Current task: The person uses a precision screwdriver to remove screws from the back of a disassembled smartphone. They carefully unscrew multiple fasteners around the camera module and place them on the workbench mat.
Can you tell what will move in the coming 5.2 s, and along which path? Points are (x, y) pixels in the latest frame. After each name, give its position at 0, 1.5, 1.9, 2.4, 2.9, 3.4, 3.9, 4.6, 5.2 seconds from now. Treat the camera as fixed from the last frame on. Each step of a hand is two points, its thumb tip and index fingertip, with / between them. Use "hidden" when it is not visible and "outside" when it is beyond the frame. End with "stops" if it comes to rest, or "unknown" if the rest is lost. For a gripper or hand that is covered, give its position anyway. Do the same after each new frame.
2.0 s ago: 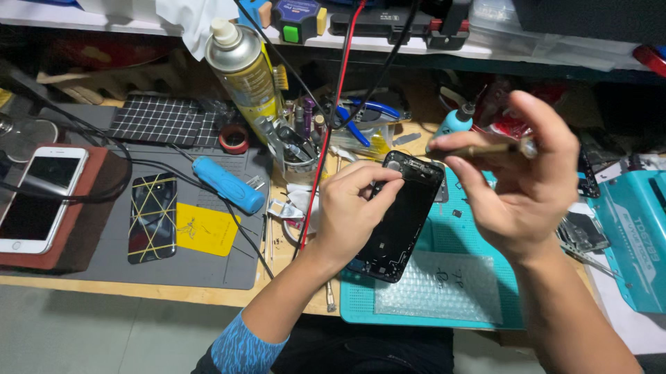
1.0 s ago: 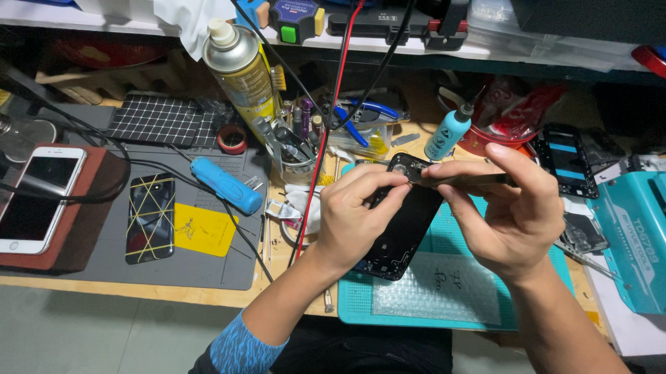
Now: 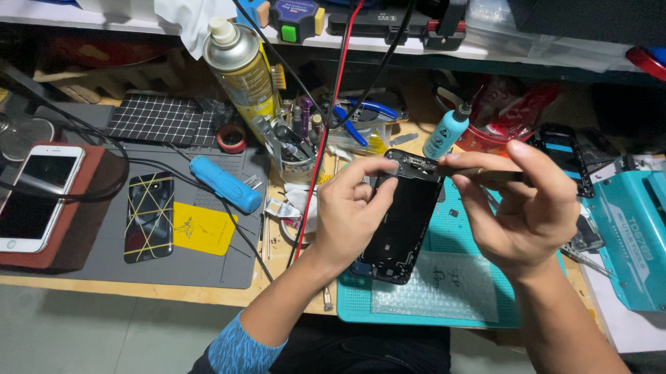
black phone rear housing: (400, 216) (421, 222) (422, 223) (419, 218) (415, 222) (414, 220) (410, 213) (389, 230) (399, 236)
gold precision screwdriver: (481, 175) (463, 172) (459, 170) (457, 155) (444, 151) (439, 149) (497, 148) (503, 189) (501, 198)
left hand: (392, 184)/(392, 169) (405, 188)/(415, 162) (408, 189)/(418, 164) (400, 179)/(410, 154) (395, 184)/(404, 157) (395, 179)/(405, 157) (396, 173)/(404, 147) (407, 187)/(412, 174) (425, 198)/(426, 187)
right hand: (459, 177)/(514, 140) (447, 180)/(490, 142) (437, 175)/(486, 139) (437, 155)/(478, 113) (430, 155)/(451, 113) (432, 157)/(453, 119) (465, 158)/(521, 106) (488, 195)/(497, 187) (486, 205)/(494, 195)

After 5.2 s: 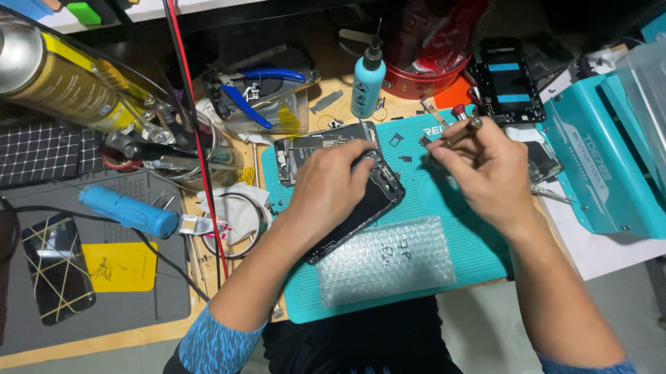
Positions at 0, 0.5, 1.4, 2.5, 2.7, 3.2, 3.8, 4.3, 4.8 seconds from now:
black phone rear housing: (355, 207) (355, 204) (351, 200) (349, 200) (349, 200) (349, 198) (354, 190) (378, 189) (375, 209)
gold precision screwdriver: (456, 137) (455, 139) (472, 129) (465, 124) (459, 132) (465, 132) (478, 125) (486, 95) (514, 87)
left hand: (373, 159)/(373, 145) (373, 162)/(372, 152) (363, 155)/(363, 142) (362, 156)/(361, 143) (363, 157)/(361, 144) (359, 152)/(360, 138) (355, 145)/(362, 140) (361, 157)/(360, 150) (354, 169)/(338, 151)
right hand: (442, 149)/(448, 135) (441, 153)/(445, 141) (460, 138)/(466, 127) (454, 133)/(459, 121) (447, 141)/(453, 130) (451, 141)/(457, 129) (471, 130)/(480, 116) (481, 96)/(489, 92) (506, 94)/(515, 86)

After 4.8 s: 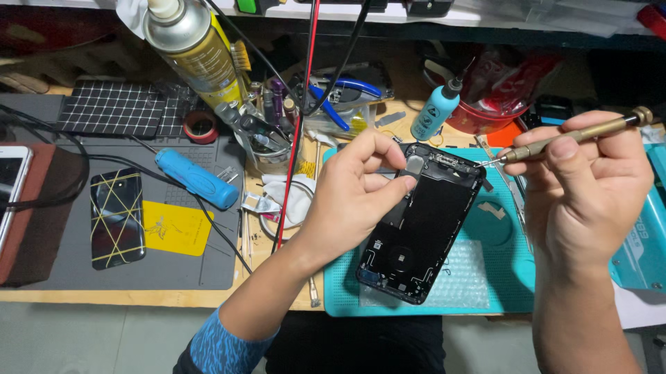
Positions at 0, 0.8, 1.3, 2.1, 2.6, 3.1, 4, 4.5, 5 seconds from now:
black phone rear housing: (420, 223) (425, 225) (426, 226) (423, 227) (422, 224) (431, 232) (431, 230) (427, 224) (423, 221)
gold precision screwdriver: (567, 139) (521, 154) (524, 157) (522, 167) (516, 167) (504, 172) (489, 173) (477, 168) (454, 151)
left hand: (408, 183)/(397, 164) (431, 199)/(432, 177) (436, 198)/(433, 183) (429, 200)/(424, 185) (427, 200)/(421, 180) (414, 190)/(415, 154) (417, 191)/(418, 157) (414, 189)/(420, 160) (410, 179)/(417, 154)
right hand: (559, 144)/(568, 139) (516, 152)/(525, 145) (513, 157)/(527, 147) (508, 168)/(527, 153) (505, 168)/(527, 149) (482, 171)/(563, 140) (469, 173)/(535, 144) (459, 169)/(505, 131) (444, 154)/(477, 111)

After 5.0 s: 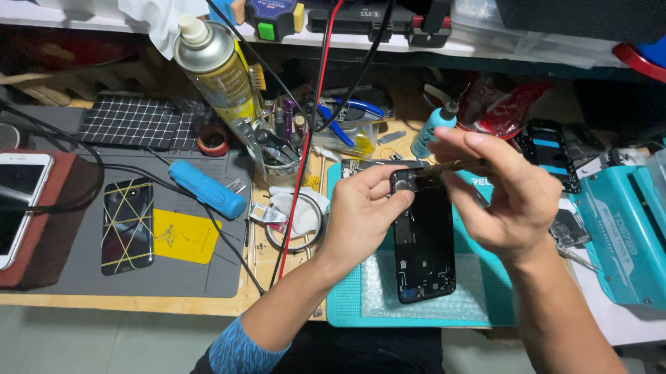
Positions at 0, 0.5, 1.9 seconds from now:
gold precision screwdriver: (452, 167) (447, 160) (453, 150)
left hand: (410, 194)/(416, 171) (406, 194)/(412, 171) (405, 192)/(405, 158)
right hand: (442, 170)/(473, 131) (437, 162)/(456, 122) (434, 162)/(468, 100)

